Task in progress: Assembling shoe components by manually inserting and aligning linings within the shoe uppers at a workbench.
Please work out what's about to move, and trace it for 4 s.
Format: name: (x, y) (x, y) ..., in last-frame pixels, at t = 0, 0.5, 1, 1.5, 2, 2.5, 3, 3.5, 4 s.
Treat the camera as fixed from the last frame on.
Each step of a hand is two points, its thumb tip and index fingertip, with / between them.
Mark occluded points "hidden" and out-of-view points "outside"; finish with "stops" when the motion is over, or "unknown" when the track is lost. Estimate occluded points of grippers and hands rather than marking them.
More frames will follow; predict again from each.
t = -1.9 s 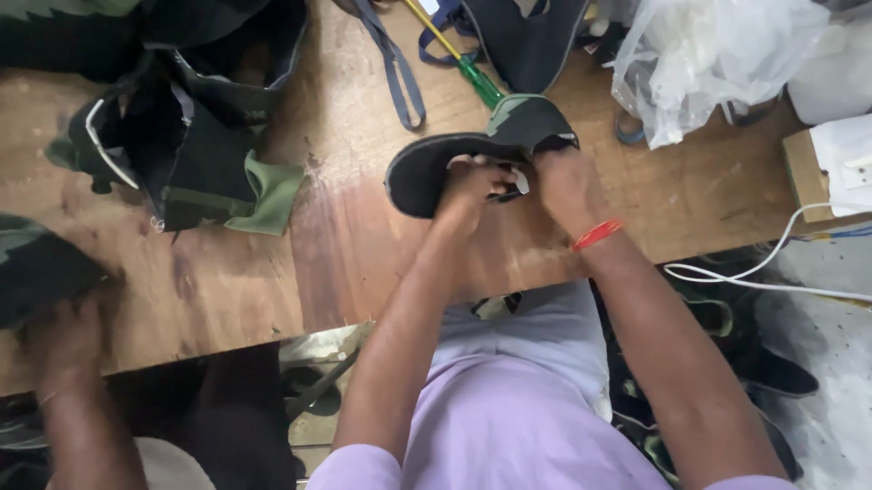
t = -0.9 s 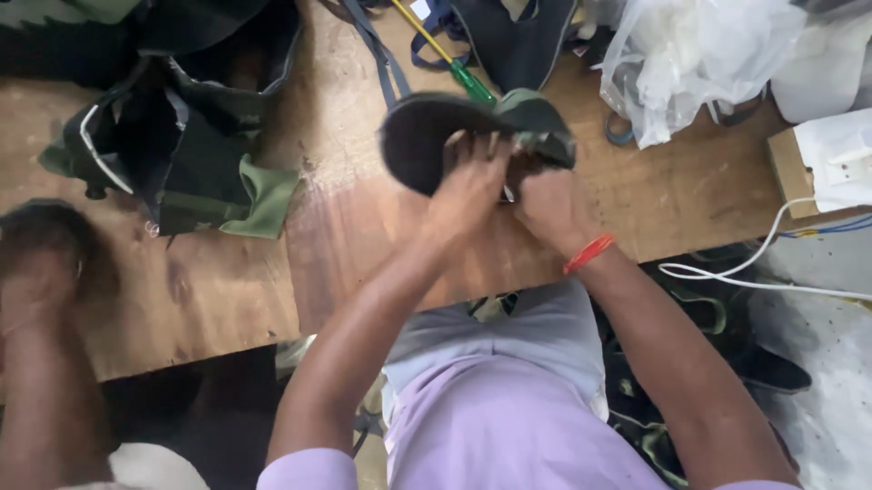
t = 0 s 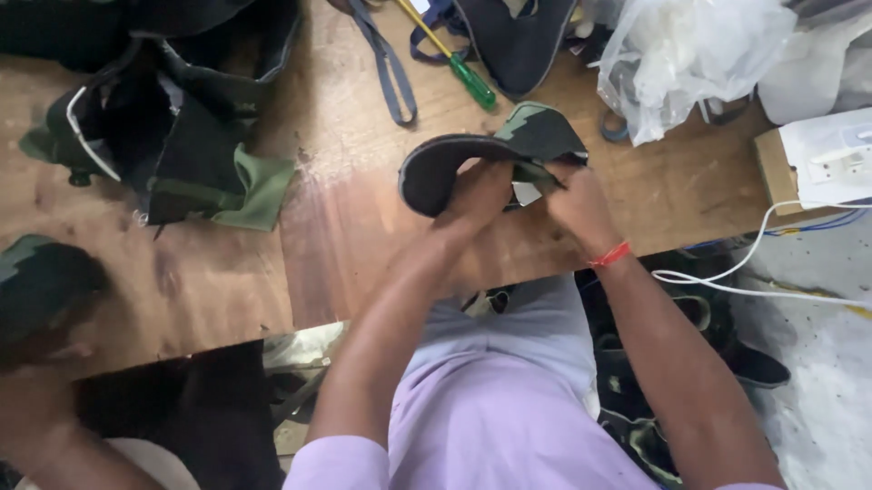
black and green shoe upper: (493, 150) (493, 169) (494, 167) (501, 176) (484, 173) (482, 172) (483, 171) (471, 192) (524, 178)
left hand: (499, 179)/(509, 165) (492, 179)/(504, 150) (498, 193)/(506, 160) (499, 203)/(498, 175) (478, 209)/(484, 172) (468, 225)/(472, 205) (477, 244)/(481, 219) (511, 248)/(508, 209) (494, 195)/(486, 158)
right hand: (537, 178)/(535, 165) (536, 193)/(531, 182) (526, 204)/(527, 195) (527, 220)/(528, 200) (494, 249)/(499, 194) (522, 210)/(511, 199) (498, 208)/(495, 202) (521, 189)/(511, 157) (505, 249)/(489, 232)

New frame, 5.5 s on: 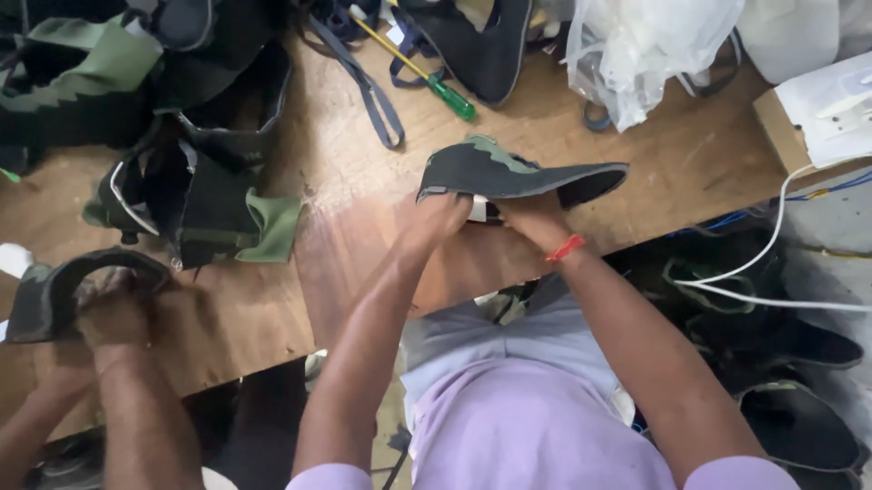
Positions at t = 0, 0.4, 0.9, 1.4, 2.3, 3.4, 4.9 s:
black and green shoe upper: (511, 177) (501, 176) (517, 160) (517, 158) (507, 178) (519, 179) (532, 218)
left hand: (465, 186)/(466, 156) (469, 195)/(470, 167) (473, 200)/(476, 178) (479, 202)/(481, 183) (501, 240)/(490, 187) (519, 268)/(507, 239) (512, 259)/(499, 215)
right hand: (496, 187)/(491, 168) (480, 196)/(467, 165) (500, 158)/(503, 149) (516, 168)/(507, 147) (511, 230)/(494, 217) (489, 225)/(471, 194) (528, 233)/(536, 225)

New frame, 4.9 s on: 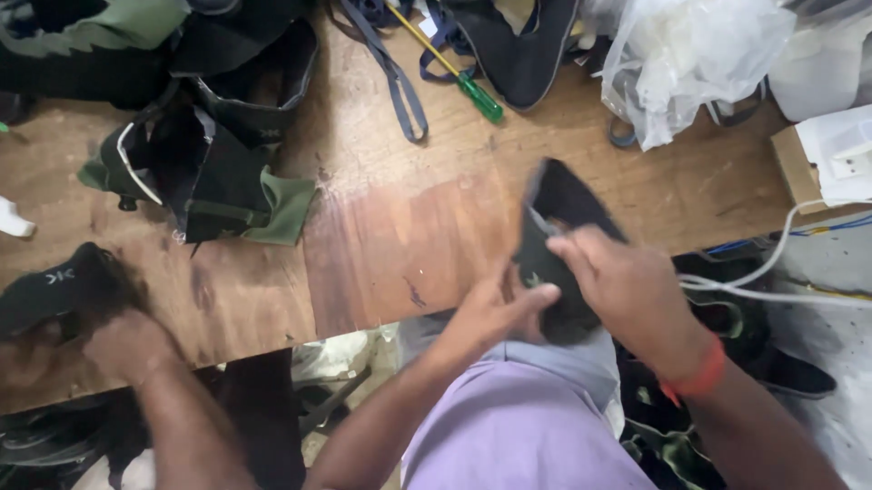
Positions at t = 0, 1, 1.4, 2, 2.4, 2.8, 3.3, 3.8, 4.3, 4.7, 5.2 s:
black and green shoe upper: (515, 44) outside (510, 208) (536, 296) (537, 281) (506, 193) (497, 186) (522, 156) (519, 184) (509, 156) (530, 147)
left hand: (545, 285)/(528, 238) outside (553, 298)/(556, 280) (479, 197)/(472, 137) (482, 192)/(513, 143) (542, 296)/(551, 302) (491, 221)/(502, 199) (498, 199)/(506, 172) (517, 236)/(512, 205) (514, 222)/(506, 188) (522, 215)/(511, 181)
right hand: (562, 260)/(569, 253) (601, 419)/(599, 396) (547, 271)/(575, 221) (598, 274)/(574, 237) (585, 248)/(557, 214) (558, 194)/(555, 185) (472, 241)/(473, 228) (532, 207)/(534, 175) (543, 217)/(544, 216) (484, 195)/(489, 184) (510, 157)/(505, 141)

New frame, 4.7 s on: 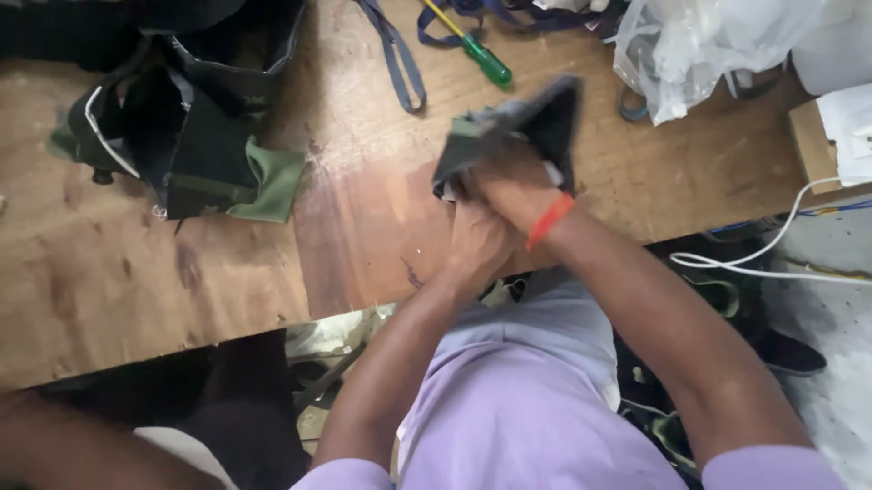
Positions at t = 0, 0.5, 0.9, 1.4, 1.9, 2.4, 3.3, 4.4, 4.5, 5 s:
black and green shoe upper: (511, 136) (535, 126) (544, 120) (542, 142) (544, 163) (554, 148) (519, 143) (530, 129) (527, 130) (511, 181)
left hand: (513, 206)/(506, 170) (523, 200)/(512, 162) (523, 202)/(511, 161) (529, 190)/(520, 170) (533, 208)/(526, 168) (522, 200)/(521, 182) (488, 175)/(504, 144) (520, 136)/(520, 89) (520, 132)/(522, 111) (507, 191)/(522, 171)
right hand: (481, 177)/(486, 165) (508, 136)/(504, 118) (511, 134)/(519, 116) (526, 166)/(518, 146) (527, 173)/(524, 150) (527, 177)/(523, 159) (529, 196)/(528, 174) (544, 178)/(545, 168) (543, 176)/(543, 165) (537, 213)/(542, 210)

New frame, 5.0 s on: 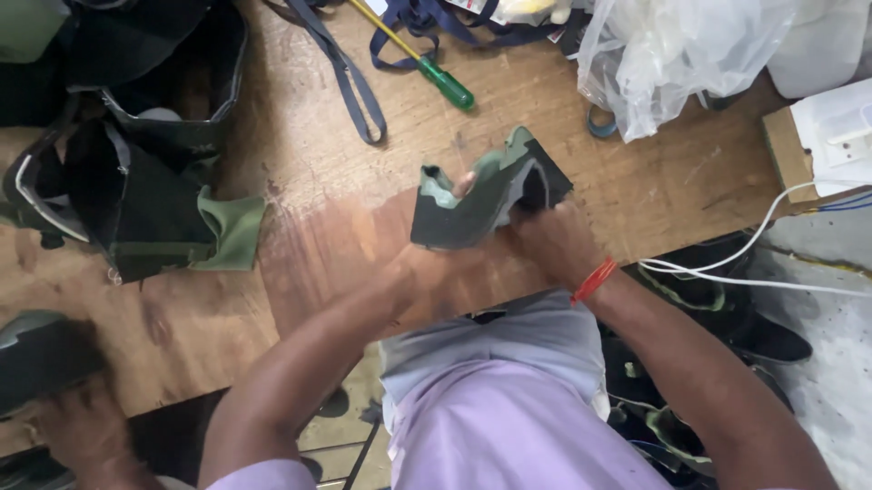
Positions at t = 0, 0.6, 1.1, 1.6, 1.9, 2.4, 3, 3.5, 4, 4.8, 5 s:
black and green shoe upper: (490, 193) (489, 156) (499, 161) (506, 174) (504, 158) (507, 159) (420, 153) (447, 175) (460, 171) (459, 151) (454, 147)
left hand: (486, 205)/(500, 184) (493, 169)/(488, 158) (497, 184)/(504, 168) (486, 256)/(507, 235) (481, 233)/(478, 228) (495, 236)/(498, 229) (438, 192)/(439, 173) (448, 206)/(451, 174) (459, 213)/(466, 189) (472, 173)/(472, 149) (468, 163)/(469, 139)
right hand: (519, 223)/(524, 221) (511, 201)/(514, 194) (531, 200)/(521, 185) (525, 230)/(523, 212) (517, 210)/(518, 190) (510, 206)/(499, 180) (473, 186)/(475, 175) (493, 181)/(491, 175) (496, 182)/(497, 180) (513, 178)/(504, 155) (508, 190)/(504, 150)

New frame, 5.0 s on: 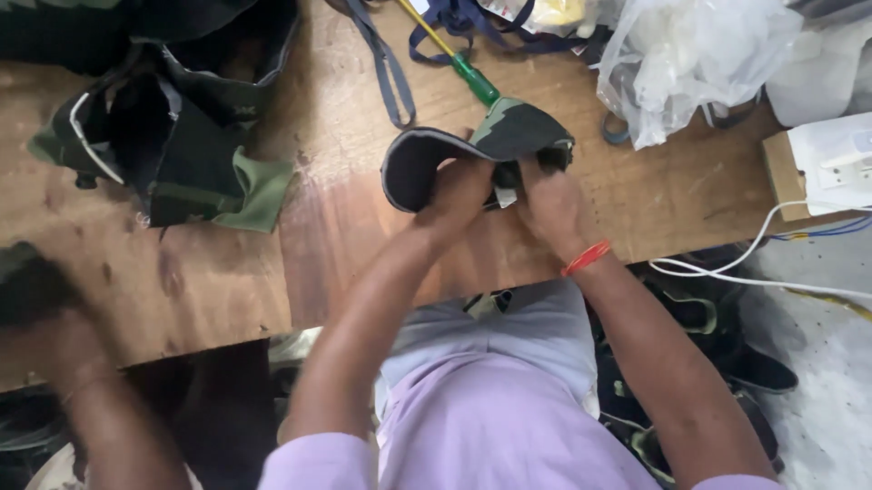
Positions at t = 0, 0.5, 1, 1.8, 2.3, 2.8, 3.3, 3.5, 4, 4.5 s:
black and green shoe upper: (477, 150) (476, 153) (475, 170) (468, 169) (468, 170) (493, 175) (497, 163) (481, 162) (508, 181) (526, 174)
left hand: (488, 165)/(491, 144) (478, 177)/(485, 154) (477, 191)/(488, 165) (472, 197)/(480, 179) (469, 191)/(468, 157) (476, 237)/(493, 205) (496, 251)/(487, 232) (509, 243)/(509, 204) (499, 210)/(489, 173) (489, 204)/(480, 173)
right hand: (524, 194)/(524, 156) (512, 183)/(513, 169) (522, 217)/(516, 202) (464, 256)/(478, 193) (477, 249)/(484, 195) (515, 209)/(516, 202) (486, 214)/(478, 190) (523, 179)/(533, 140) (485, 271)/(478, 263) (515, 179)/(507, 164)

